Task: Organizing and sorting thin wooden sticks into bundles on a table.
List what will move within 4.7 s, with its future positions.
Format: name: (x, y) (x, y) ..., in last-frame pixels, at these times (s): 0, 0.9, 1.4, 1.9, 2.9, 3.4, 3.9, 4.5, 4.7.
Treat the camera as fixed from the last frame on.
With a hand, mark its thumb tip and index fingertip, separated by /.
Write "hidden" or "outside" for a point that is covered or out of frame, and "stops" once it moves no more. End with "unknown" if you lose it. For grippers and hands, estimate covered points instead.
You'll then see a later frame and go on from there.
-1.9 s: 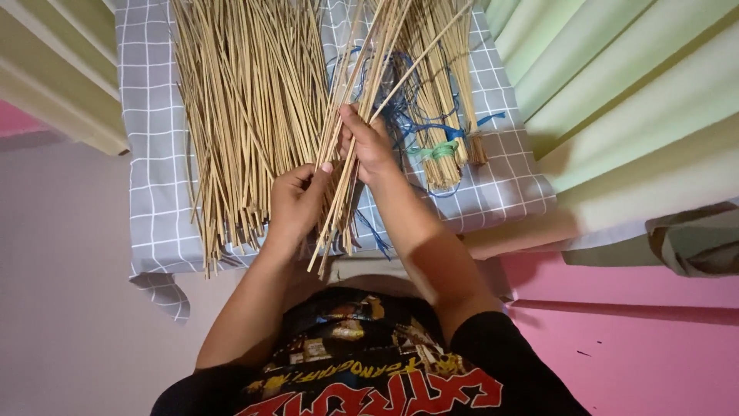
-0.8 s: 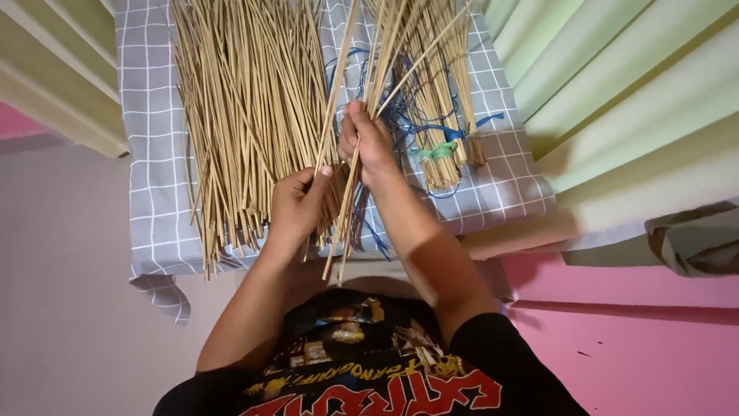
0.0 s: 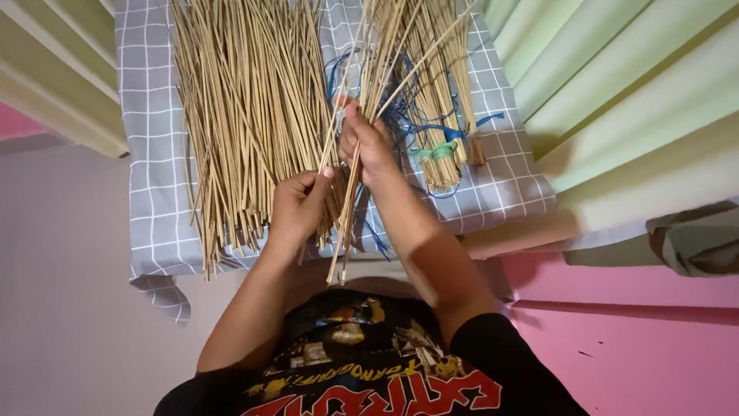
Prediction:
bundle of thin wooden sticks: (367, 113) (386, 102) (415, 49) (486, 61) (379, 60) (379, 72) stops
small handful of wooden sticks: hidden hidden hidden hidden hidden hidden (208, 153) (200, 157) (191, 164)
left hand: (329, 174)/(332, 198) (345, 203)/(346, 189) (303, 223)/(304, 203) (235, 205)/(236, 196) (213, 184)/(212, 188) (213, 182)/(212, 182) (221, 186)/(209, 186) (206, 199)/(200, 195) (199, 209)/(192, 206)
right hand: (352, 102)/(346, 123) (390, 94)/(369, 112) outside/(405, 30) (414, 124)/(415, 157) (358, 91)/(350, 101) (356, 99)/(349, 108) stops

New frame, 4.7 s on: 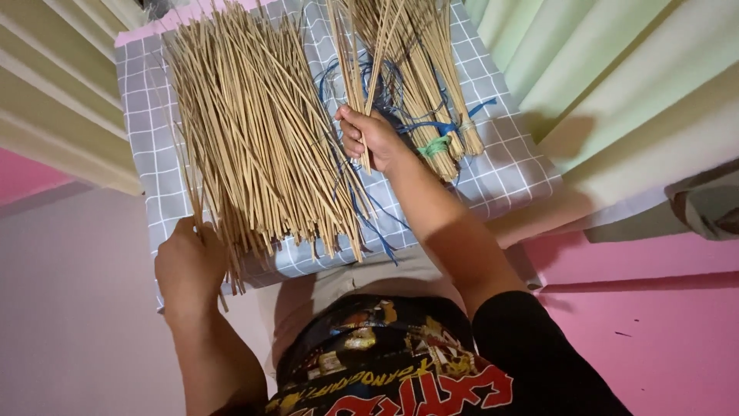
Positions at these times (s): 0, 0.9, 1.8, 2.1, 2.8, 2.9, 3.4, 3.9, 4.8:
bundle of thin wooden sticks: (363, 79) (366, 86) (353, 84) (348, 88) (359, 84) (360, 85) (371, 73) (364, 78) (364, 82)
small handful of wooden sticks: (192, 191) (102, 267) (311, 122) (316, 117) (328, 108) (328, 108) (315, 101) (336, 99) (333, 106)
left hand: (203, 232)/(197, 230) (113, 325)/(100, 328) (307, 170)/(313, 169) (317, 168)/(320, 163) (328, 161)/(329, 163) (326, 161)/(328, 164) (318, 156)/(326, 161) (327, 159)/(334, 165) (324, 158)/(338, 168)
right hand: (345, 108)/(338, 116) (351, 114)/(346, 123) (340, 116)/(327, 117) (337, 118)/(331, 128) (335, 129)/(331, 129) (335, 130)/(334, 129) (343, 113)/(339, 109) (345, 108)/(346, 120) (348, 106)/(344, 120)

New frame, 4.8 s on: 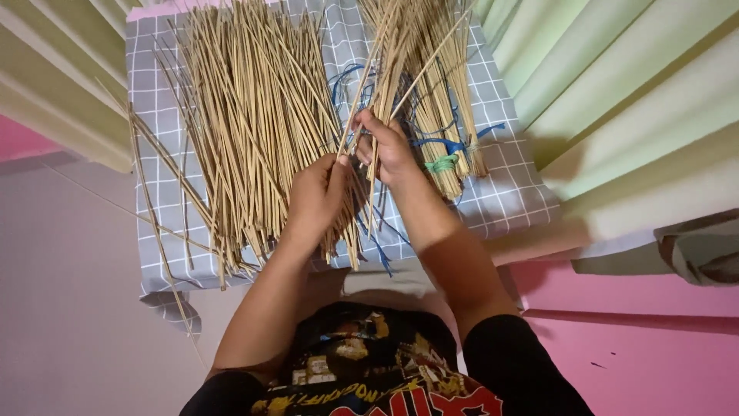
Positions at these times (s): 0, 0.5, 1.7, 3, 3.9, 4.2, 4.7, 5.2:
bundle of thin wooden sticks: (387, 88) (388, 91) (382, 102) (391, 90) (393, 90) (393, 92) (399, 95) (404, 90)
small handful of wooden sticks: (354, 110) (358, 126) hidden hidden hidden hidden hidden hidden
few loose wooden sticks: (164, 155) (164, 155) (164, 155) (157, 149) (153, 159) (128, 175) (80, 190) (26, 156)
left hand: (340, 161)/(352, 173) (347, 162)/(354, 169) (359, 180)/(353, 187) (168, 169)/(151, 141) (172, 178)/(138, 160) (130, 172)/(140, 170) outside/(17, 150) (12, 98)/(24, 129)
right hand: (368, 111)/(361, 123) (367, 112)/(370, 131) (370, 108)/(363, 126) (385, 91)/(375, 108) (386, 91)/(376, 105) (390, 89)/(378, 105) (390, 93)/(380, 109) (394, 92)/(385, 107)

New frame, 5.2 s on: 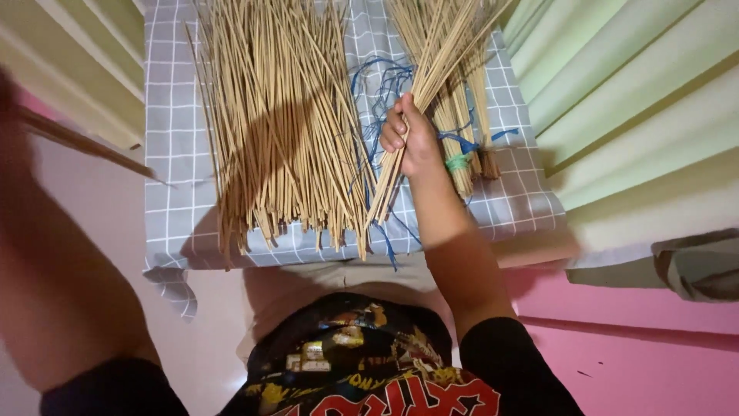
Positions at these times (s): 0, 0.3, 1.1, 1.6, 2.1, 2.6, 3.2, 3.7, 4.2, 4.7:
bundle of thin wooden sticks: (420, 95) (422, 88) (463, 2) (463, 40) (442, 2) (393, 25) (384, 45) (384, 53) (389, 53) (391, 53)
few loose wooden sticks: (40, 125) (105, 120) (239, 8) (224, 29) (241, 14) (310, 30) (342, 58) (341, 65) stops
left hand: (32, 65)/(41, 98) (130, 112)/(142, 119) (247, 36)/(260, 58) (246, 43)/(251, 71) (252, 47)/(270, 57) (309, 64)/(325, 68) (335, 88)/(339, 95) (338, 91)/(348, 102) stops
right hand: (411, 96)/(400, 110) (409, 97)/(398, 111) (450, 12)/(427, 39) (416, 108)/(412, 140) (408, 57)/(397, 78) (361, 78)/(352, 85) (346, 91)/(347, 91) (346, 90)/(343, 97) (349, 84)/(348, 97) (355, 87)/(352, 97)

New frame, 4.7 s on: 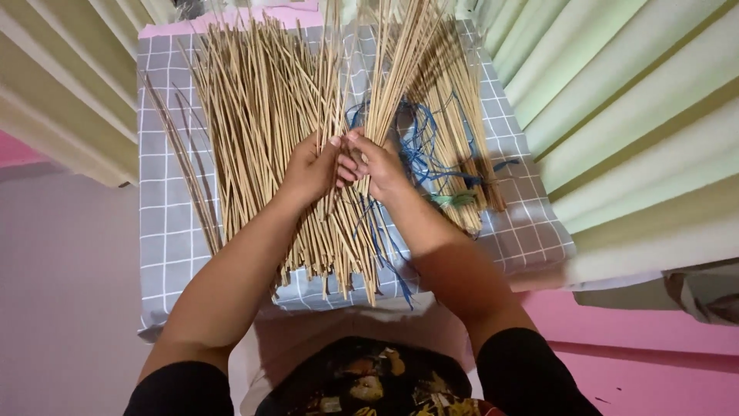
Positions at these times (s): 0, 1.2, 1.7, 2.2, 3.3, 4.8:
left hand: (340, 136)/(345, 145) (346, 146)/(346, 166) (352, 148)/(346, 171) (333, 136)/(341, 160) (347, 141)/(356, 169) (338, 140)/(353, 181)
right hand: (350, 131)/(348, 140) (366, 125)/(364, 141) (354, 130)/(357, 134) (363, 124)/(360, 136) (354, 132)/(351, 141) (367, 117)/(353, 129)

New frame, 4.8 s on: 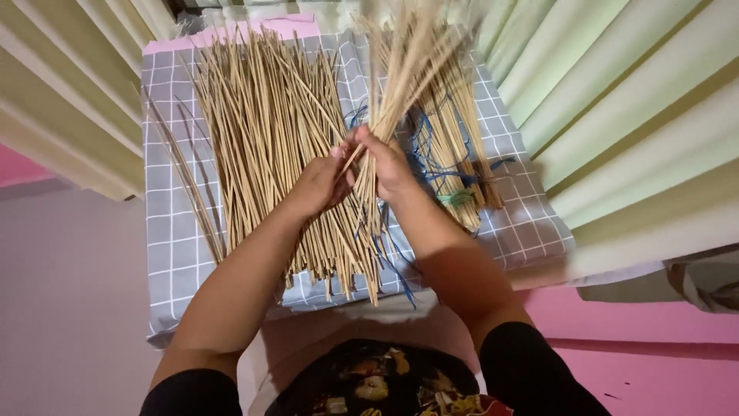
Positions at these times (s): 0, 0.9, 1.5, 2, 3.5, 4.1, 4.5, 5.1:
bundle of thin wooden sticks: (388, 113) (427, 99) (366, 100) (379, 95) stops
small handful of wooden sticks: hidden hidden hidden hidden (215, 208) (215, 204) (215, 206) (184, 206)
left hand: (335, 146)/(351, 186) (324, 139)/(350, 179) (326, 142)/(335, 186) (253, 120)/(267, 157) (223, 221)/(210, 217) (229, 220)/(216, 222) (233, 215)/(216, 220) (184, 205)/(190, 208)
right hand: (363, 123)/(349, 135) (393, 173)/(396, 196) (351, 148)/(348, 160) (356, 140)/(361, 159) (353, 145)/(350, 156) stops

